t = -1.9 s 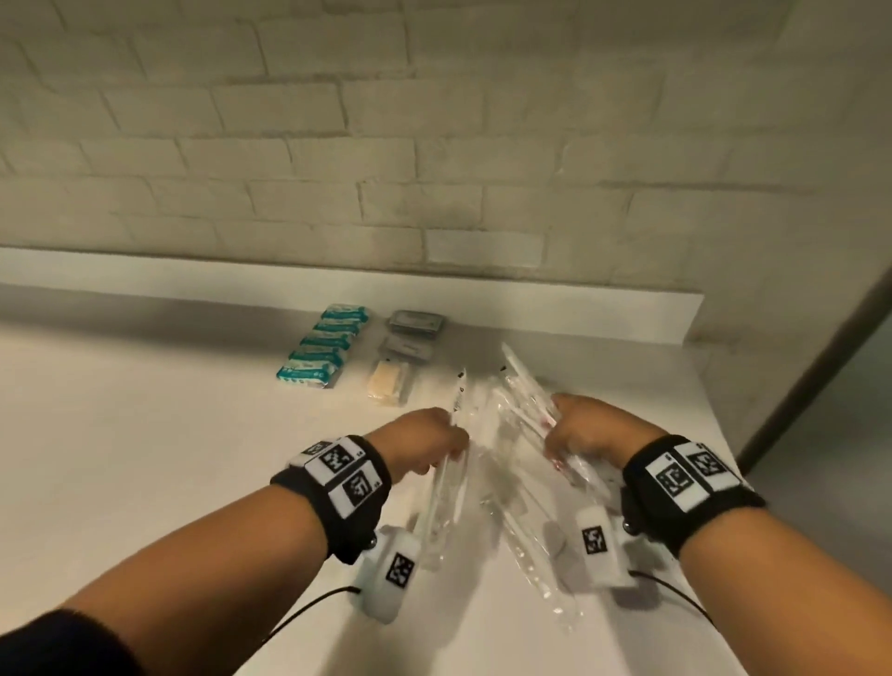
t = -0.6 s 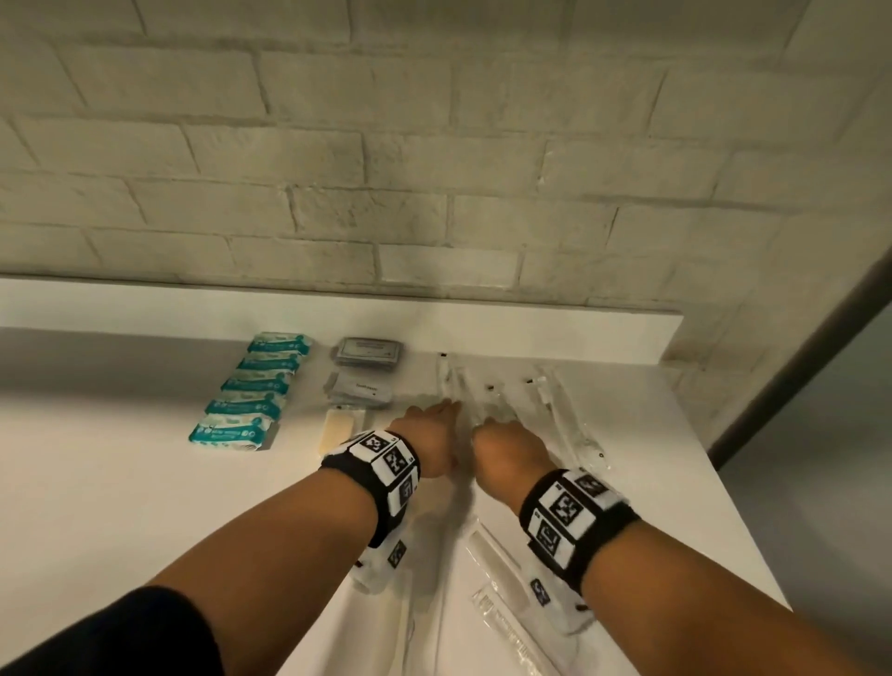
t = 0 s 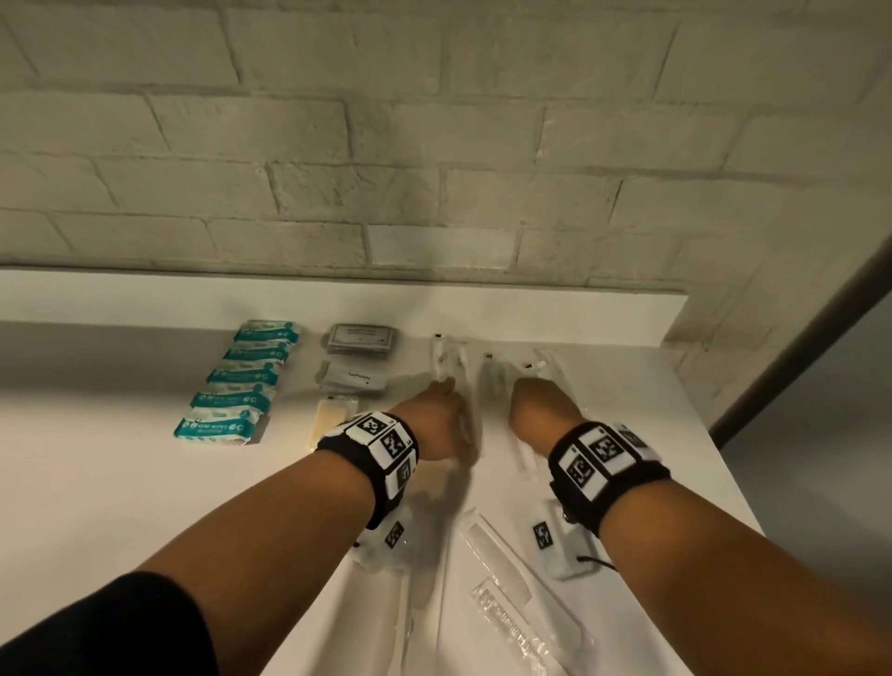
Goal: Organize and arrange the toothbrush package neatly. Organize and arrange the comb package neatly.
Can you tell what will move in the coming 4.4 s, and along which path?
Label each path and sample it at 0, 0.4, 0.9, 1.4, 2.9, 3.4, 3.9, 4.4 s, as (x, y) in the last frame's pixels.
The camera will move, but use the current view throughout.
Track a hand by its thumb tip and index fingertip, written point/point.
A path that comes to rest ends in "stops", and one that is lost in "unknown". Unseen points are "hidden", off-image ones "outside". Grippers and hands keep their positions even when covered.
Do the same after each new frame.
wrapped toothbrush: (464, 393) (464, 386) (455, 380) stops
wrapped toothbrush: (499, 394) (483, 399) (477, 386) (470, 379) stops
wrapped toothbrush: (537, 397) (543, 400) (550, 404) (492, 384) stops
wrapped toothbrush: (557, 383) (557, 383) (561, 401) hidden (538, 387) (516, 389) stops
wrapped white comb: (523, 583) (523, 583) (523, 583) (523, 583) (523, 583) (523, 583) (523, 583) (580, 560)
left hand: (475, 455)/(460, 422) (473, 448)/(469, 382) (503, 450)/(480, 377) (496, 451)/(490, 386) (504, 458)/(507, 395) (506, 455)/(506, 393) (461, 524)/(481, 493) (455, 617)/(474, 552)
right hand: (524, 406)/(522, 404) (510, 389)/(500, 381) (555, 420)/(561, 410) (537, 367)/(539, 366) (526, 401)/(557, 385) (523, 398)/(521, 394) (527, 494)/(542, 471) (593, 609)/(614, 568)

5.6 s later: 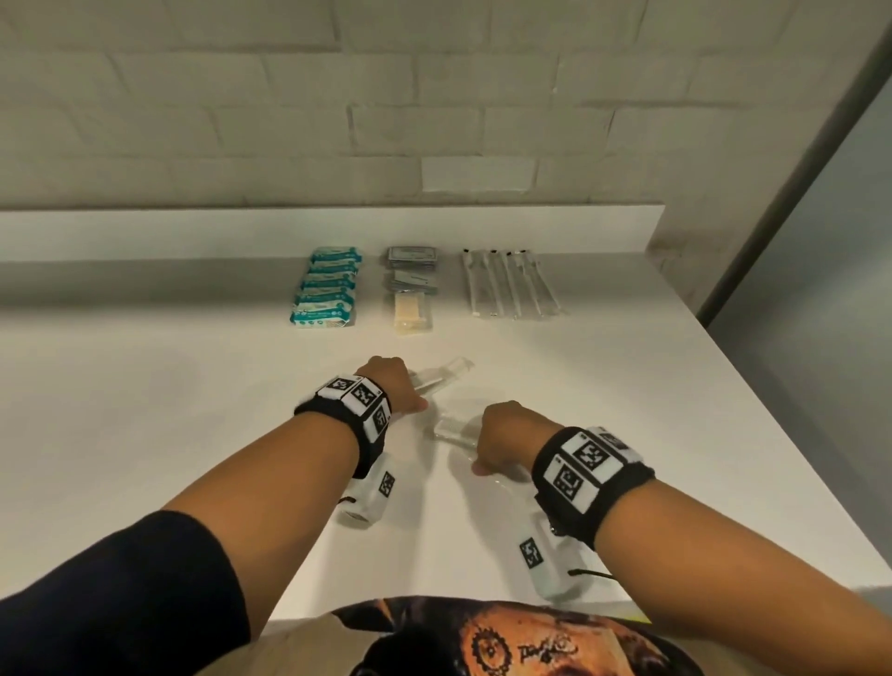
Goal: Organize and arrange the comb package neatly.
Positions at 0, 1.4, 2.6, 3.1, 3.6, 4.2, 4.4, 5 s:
wrapped white comb: (429, 381) (579, 306) (553, 311) (557, 306) (559, 303) (561, 300) stops
wrapped white comb: (481, 440) (657, 286) (608, 296) (613, 288) (613, 288) (605, 284) (603, 284) (598, 282)
wrapped white comb: hidden (642, 415) (642, 415) (627, 403) (650, 320) (624, 292) (621, 291) (620, 285)
left hand: (427, 401)/(398, 377) (608, 299)/(633, 288) (591, 312)/(576, 300) (589, 307)/(574, 292) (595, 305)/(583, 290) (604, 318)/(594, 307) (604, 318)/(592, 303) (605, 308)/(589, 312)
right hand: (474, 462)/(491, 440) (672, 287)/(659, 282) (614, 306)/(597, 277) (605, 366)/(598, 348) (654, 304)/(642, 277) (640, 300)/(623, 279) (636, 299)/(617, 274) (610, 381)/(614, 367)

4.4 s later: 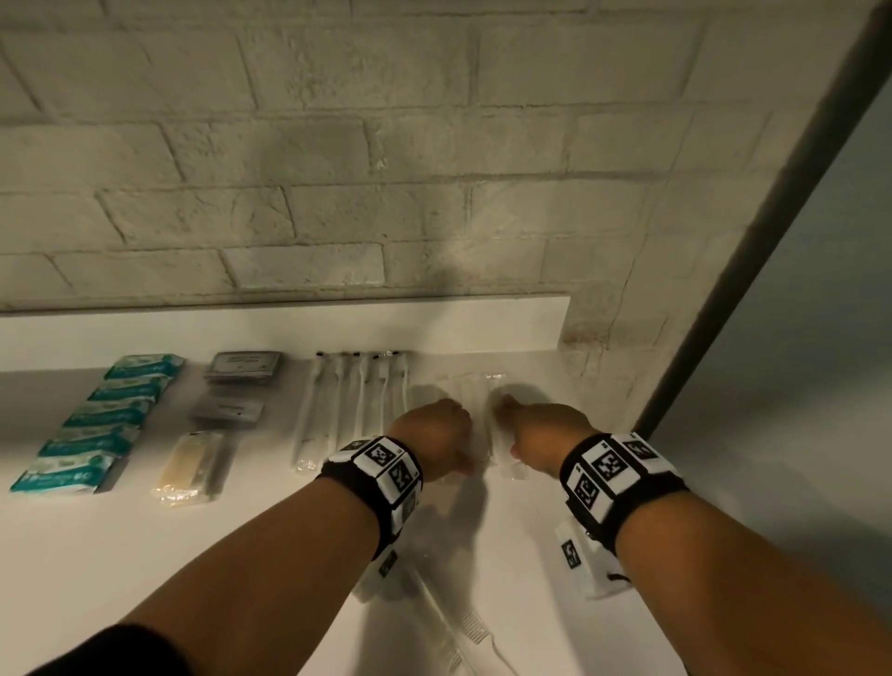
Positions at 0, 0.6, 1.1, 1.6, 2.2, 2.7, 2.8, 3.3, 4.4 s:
wrapped white comb: (460, 624) (461, 633) (532, 500) (530, 433) (549, 423) (538, 424) stops
wrapped white comb: (435, 624) (435, 624) (435, 624) (435, 624) (435, 624) (435, 624) (435, 624) (552, 520) (567, 424)
left hand: (474, 468)/(466, 439) (471, 457)/(457, 456) (473, 462)/(457, 456) (487, 458)/(480, 440) (491, 447)/(487, 416) (488, 448)/(500, 439) (480, 446)/(494, 437) (470, 435)/(504, 417) (548, 447)/(530, 412)
right hand: (520, 438)/(503, 395) (416, 641)/(449, 585) (505, 496)/(512, 492) (533, 444)/(551, 412) (561, 418)/(557, 412) (548, 428)/(540, 421) (504, 482)/(512, 465) (559, 532)/(565, 516) (568, 433)/(557, 397)

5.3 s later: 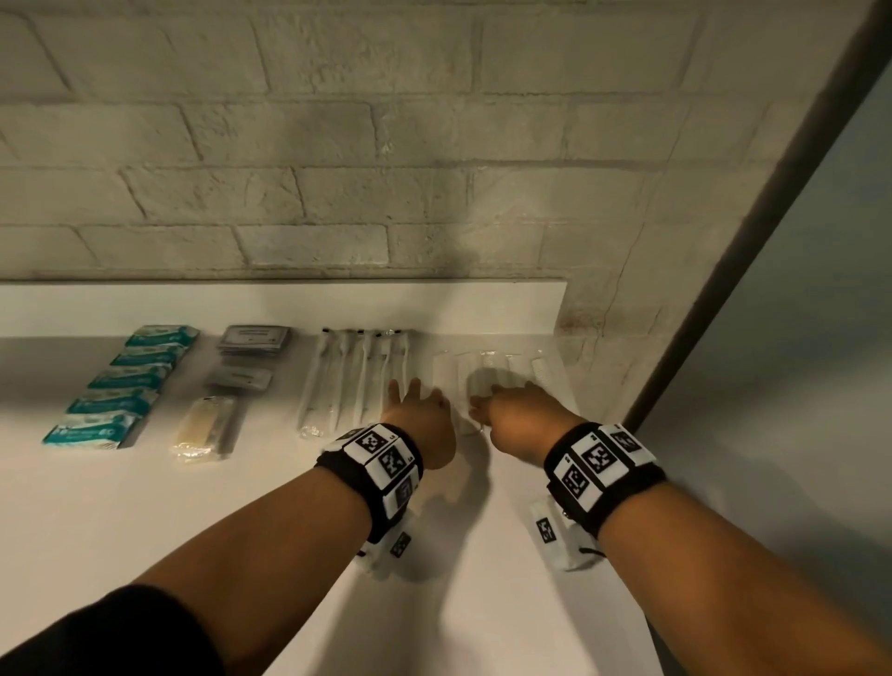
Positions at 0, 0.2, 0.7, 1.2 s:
left hand: (441, 428)/(442, 393) (448, 431)/(457, 385) (488, 441)/(503, 401) (543, 453)/(541, 408)
right hand: (492, 420)/(475, 415) (505, 418)/(474, 397) (538, 421)/(518, 411) (565, 419)/(552, 414)

